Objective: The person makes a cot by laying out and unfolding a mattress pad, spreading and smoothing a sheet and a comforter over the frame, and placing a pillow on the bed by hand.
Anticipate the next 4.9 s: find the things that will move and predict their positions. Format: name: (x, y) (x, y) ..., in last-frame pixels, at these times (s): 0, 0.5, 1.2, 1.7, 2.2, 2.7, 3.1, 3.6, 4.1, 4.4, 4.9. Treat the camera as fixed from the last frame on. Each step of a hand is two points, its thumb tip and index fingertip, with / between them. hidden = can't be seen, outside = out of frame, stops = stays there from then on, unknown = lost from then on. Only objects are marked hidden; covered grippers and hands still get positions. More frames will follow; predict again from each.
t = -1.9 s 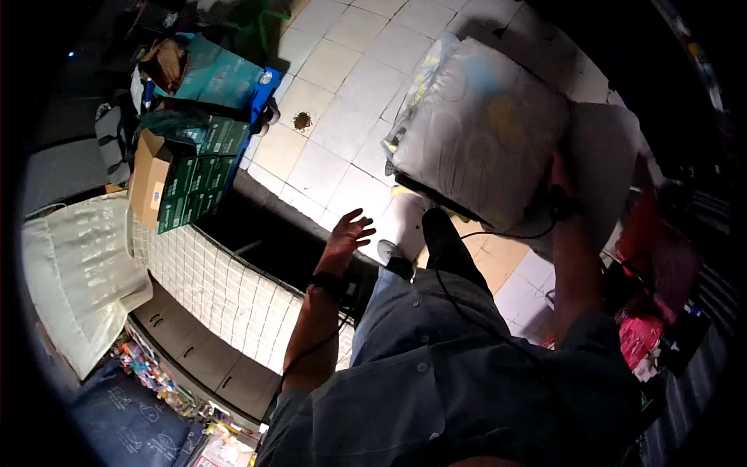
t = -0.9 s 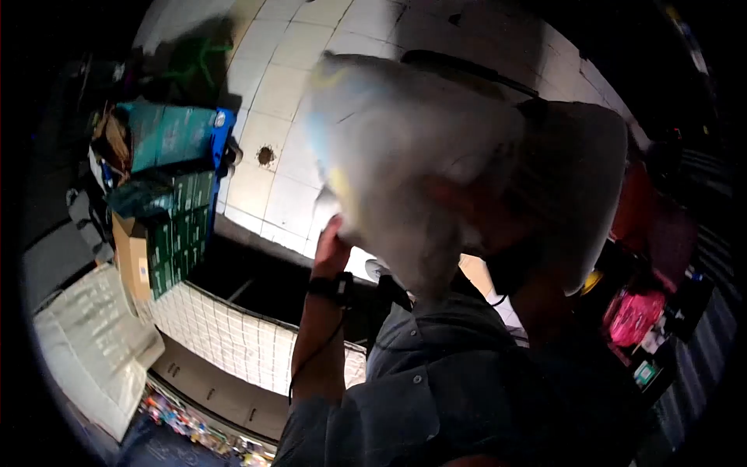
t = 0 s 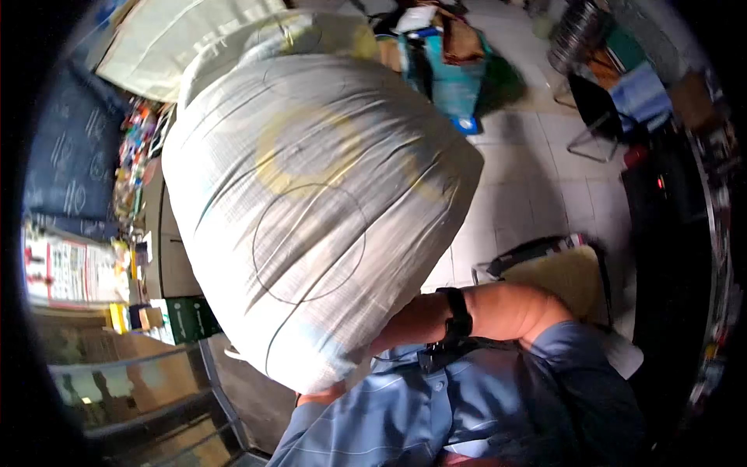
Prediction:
grey comforter with yellow, blue and white circles: (315, 198) (279, 293) (276, 229) (319, 243) (319, 243) (319, 243) (319, 239) (330, 237) (330, 227) (343, 238) (344, 241)
left hand: (335, 330)/(342, 328) (361, 371)/(365, 366) (268, 253)/(271, 249) (267, 354)/(267, 362) (311, 316)/(318, 318) (332, 232)/(339, 237) (305, 217)/(314, 221) (308, 217)/(314, 220) (321, 194)/(329, 195) (342, 211)/(349, 211) (305, 289)/(322, 310)
right hand: (372, 355)/(354, 337) (403, 344)/(365, 348) (282, 141)/(270, 168) (340, 190)/(340, 192) (347, 155)/(350, 154) (276, 166)/(271, 168) (288, 165)/(286, 169) (319, 153)/(318, 155) (293, 135)/(286, 133) (313, 144)/(315, 140) (334, 140)/(328, 136)

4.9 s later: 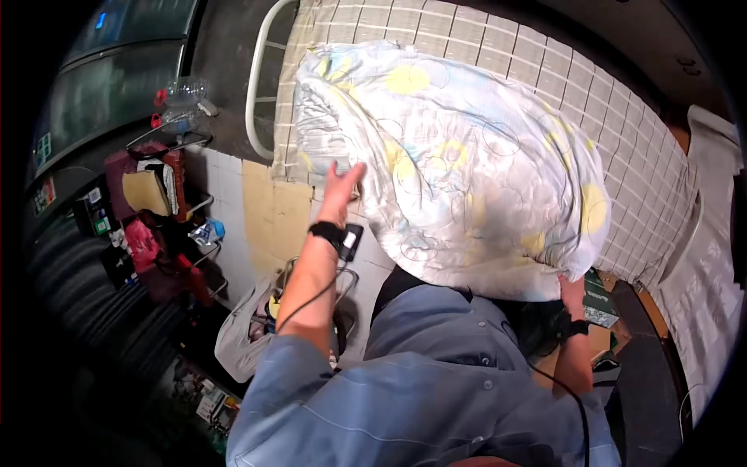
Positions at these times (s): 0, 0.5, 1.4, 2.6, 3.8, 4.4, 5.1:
grey comforter with yellow, blue and white circles: (455, 169) (458, 167) hidden (621, 158) (568, 155) (495, 97) (436, 76)
left hand: (362, 166)/(337, 164) (343, 137)/(351, 137) unknown

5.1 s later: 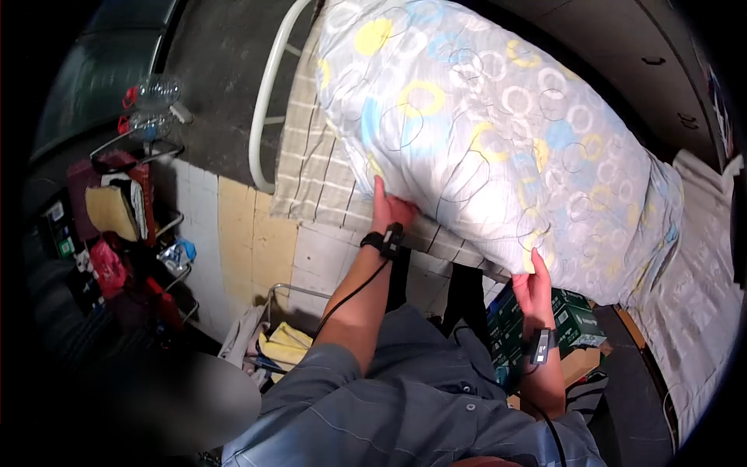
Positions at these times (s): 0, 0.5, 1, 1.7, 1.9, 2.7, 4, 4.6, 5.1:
grey comforter with yellow, blue and white circles: (490, 140) (467, 114) (461, 146) (468, 148) (472, 141) stops
left hand: (380, 175)/(407, 178) (264, 126)/(238, 73) (308, 204)/(312, 205) (277, 218)/(281, 217) (269, 253)/(272, 248) (157, 324)/(163, 316) (94, 155)/(100, 149) outside outside
right hand: (537, 248)/(528, 235) (545, 281)/(531, 265) (454, 274)/(452, 277) (441, 291)/(439, 292) (456, 294)/(454, 296) (403, 317)/(402, 319) (80, 195)/(85, 184) (258, 219)/(252, 220) (285, 202)/(290, 213)

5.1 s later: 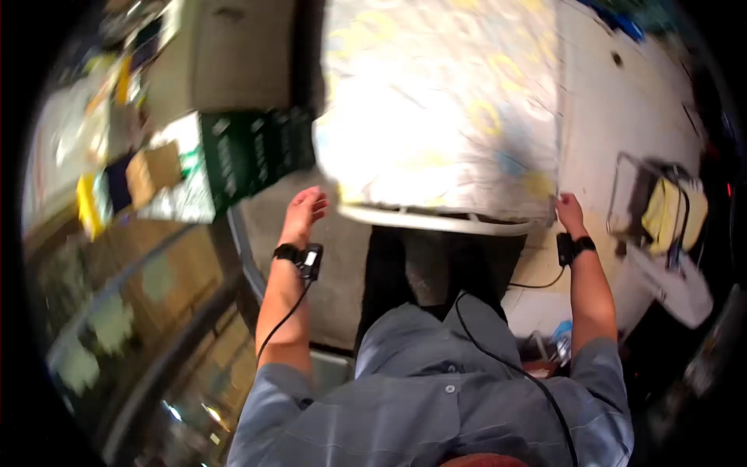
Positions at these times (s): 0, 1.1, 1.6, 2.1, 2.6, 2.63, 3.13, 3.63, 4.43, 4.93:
grey comforter with yellow, blue and white circles: (438, 93) (449, 86) (452, 58) (456, 71) (440, 84) (440, 83) (470, 32) (468, 13) (487, 41) (461, 98)
left hand: (315, 197)/(318, 194) (337, 172)/(334, 176) (326, 168)/(326, 167) (341, 192)/(337, 199) (335, 181)/(336, 180) (333, 178)/(335, 176) (312, 211)/(315, 222) (329, 163)/(336, 155) (293, 75)/(289, 84) (326, 155)/(318, 155)
right hand: (555, 201)/(562, 197) (548, 213)/(547, 215) (572, 221)/(570, 212) (567, 234)/(562, 231) (558, 227)/(553, 224) (558, 226)/(553, 223) (575, 256)/(572, 255) (596, 192)/(589, 186) (637, 158)/(634, 157) (567, 201)/(570, 202)

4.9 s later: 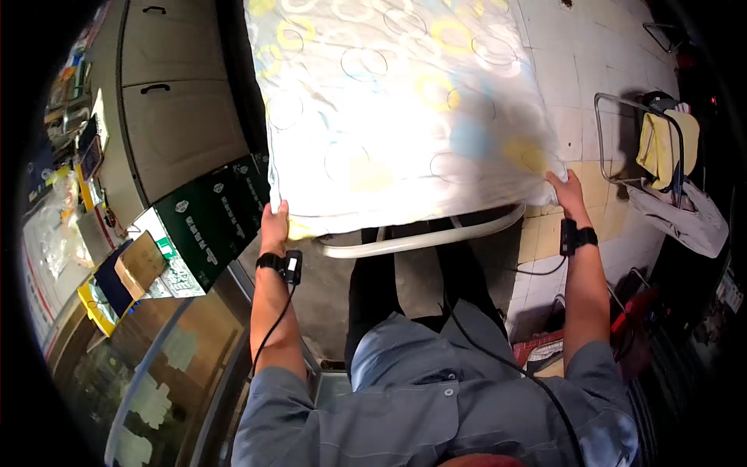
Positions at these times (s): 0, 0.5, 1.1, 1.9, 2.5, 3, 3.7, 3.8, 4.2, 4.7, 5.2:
grey comforter with yellow, blue and white circles: (403, 99) (385, 84) (388, 14) stops
left hand: (286, 202)/(280, 201) (317, 206)/(307, 190) (295, 246)/(300, 242) (309, 326)/(316, 322) (280, 352)/(287, 345) (207, 283)/(214, 281) (191, 165)/(200, 166) (192, 138)/(200, 141) (182, 88)/(189, 93) (177, 16)/(185, 22) outside
right hand: (550, 174)/(553, 172) (514, 157)/(521, 139) (496, 229)/(503, 224) (524, 303)/(523, 302) (511, 300)/(508, 298) (427, 349)/(429, 345) (394, 337)/(389, 337) (393, 341)/(383, 342) (381, 294)/(377, 294) (329, 322)/(317, 327) (289, 206)/(290, 211)

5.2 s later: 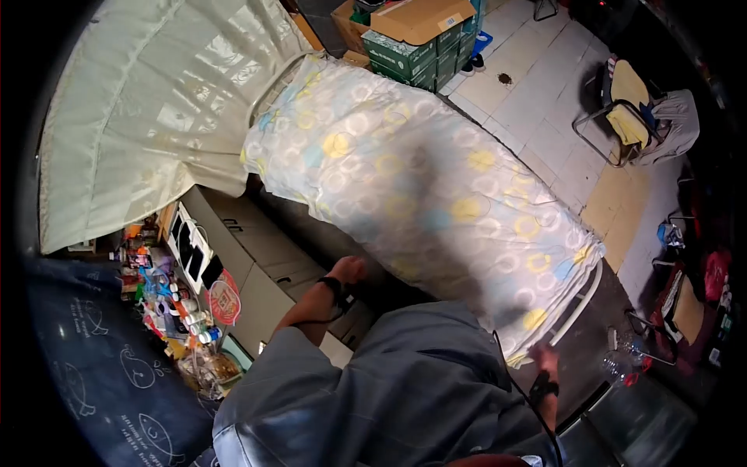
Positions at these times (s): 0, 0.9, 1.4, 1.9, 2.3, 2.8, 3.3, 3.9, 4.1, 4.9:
grey comforter with yellow, blue and white circles: (420, 193) (420, 193) (420, 193) (420, 193) (420, 193) (420, 193) (289, 127) (281, 98) (236, 71) (284, 100)
left hand: (363, 262)/(364, 265) (273, 190)/(278, 195) (247, 179)/(251, 184) (232, 163)/(236, 167) (236, 138)/(241, 141) (243, 156)/(247, 159) (250, 131)/(246, 126) (244, 136)/(244, 133) (217, 101)/(215, 98) (258, 119)/(262, 116)
right hand: (534, 346)/(534, 348) (475, 329)/(471, 332) (455, 254)/(454, 257) (429, 241)/(429, 244) (366, 161)/(372, 166) (280, 91)/(278, 88) (295, 96)/(293, 94) (294, 68)/(289, 65) (252, 35)/(250, 33) (299, 86)/(300, 77)

